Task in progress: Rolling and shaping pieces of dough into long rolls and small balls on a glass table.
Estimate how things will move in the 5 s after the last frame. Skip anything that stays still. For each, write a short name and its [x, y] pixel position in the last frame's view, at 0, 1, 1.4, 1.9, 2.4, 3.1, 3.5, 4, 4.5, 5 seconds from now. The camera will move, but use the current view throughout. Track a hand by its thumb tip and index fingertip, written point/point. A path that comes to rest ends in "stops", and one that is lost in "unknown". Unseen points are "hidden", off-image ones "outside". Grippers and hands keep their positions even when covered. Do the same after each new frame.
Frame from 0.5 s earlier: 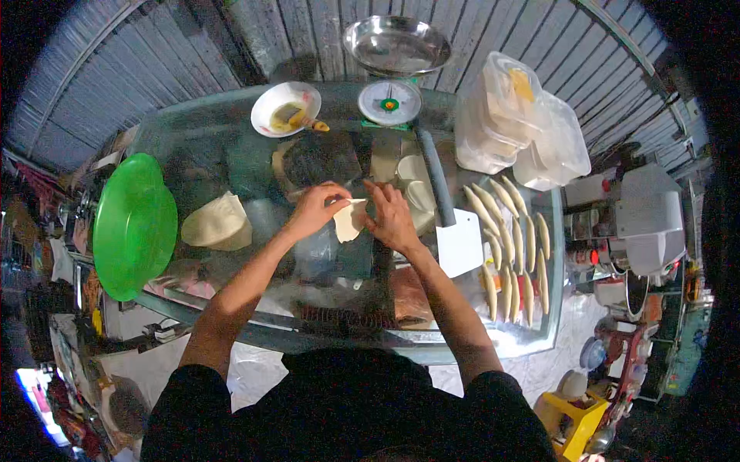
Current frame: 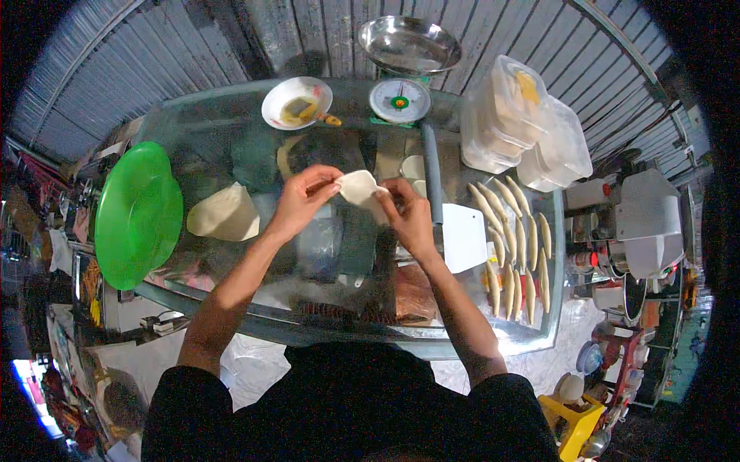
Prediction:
small piece of dough: [360, 188] [346, 214] [346, 214] [346, 214] [346, 214] [346, 214] [346, 214] [346, 214] [356, 213] [340, 223]
gray rolling pin: [432, 172] [356, 218] [343, 224] [338, 192] [343, 227] [346, 221] [339, 190] [376, 211] [450, 176] [433, 166]
left hand: [336, 187]/[339, 183] [322, 217]/[321, 193] [311, 229]/[309, 217] [300, 170]/[300, 149] [325, 238]/[317, 211] [328, 231]/[318, 204] [325, 170]/[313, 150] [325, 217]/[310, 189] [345, 199]/[349, 182] [340, 200]/[340, 192]
right hand: [377, 198]/[380, 189] [403, 256]/[391, 212] [375, 217]/[370, 198] [372, 155]/[378, 144] [383, 220]/[389, 205] [383, 222]/[385, 205] [372, 180]/[379, 171] [413, 234]/[421, 212] [441, 188]/[456, 164] [353, 205]/[350, 190]

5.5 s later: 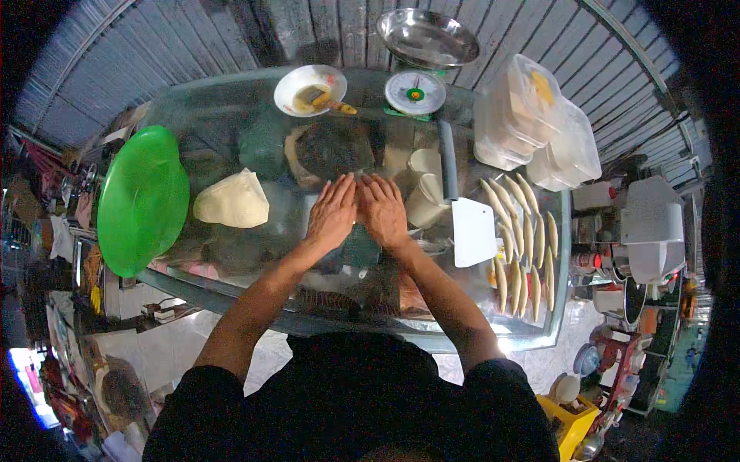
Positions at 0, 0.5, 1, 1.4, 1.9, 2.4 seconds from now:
small piece of dough: [356, 211] [355, 211] [362, 204] [357, 212] [353, 216] [358, 229]
left hand: [354, 205]/[351, 180] [354, 205]/[346, 179] [356, 235]/[349, 201] [360, 231]/[349, 197] [355, 223]/[344, 191] [359, 250]/[350, 216]
right hand: [363, 206]/[361, 178] [366, 209]/[363, 181] [368, 231]/[365, 201] [366, 217]/[368, 193] [367, 222]/[369, 196] [371, 238]/[371, 213]

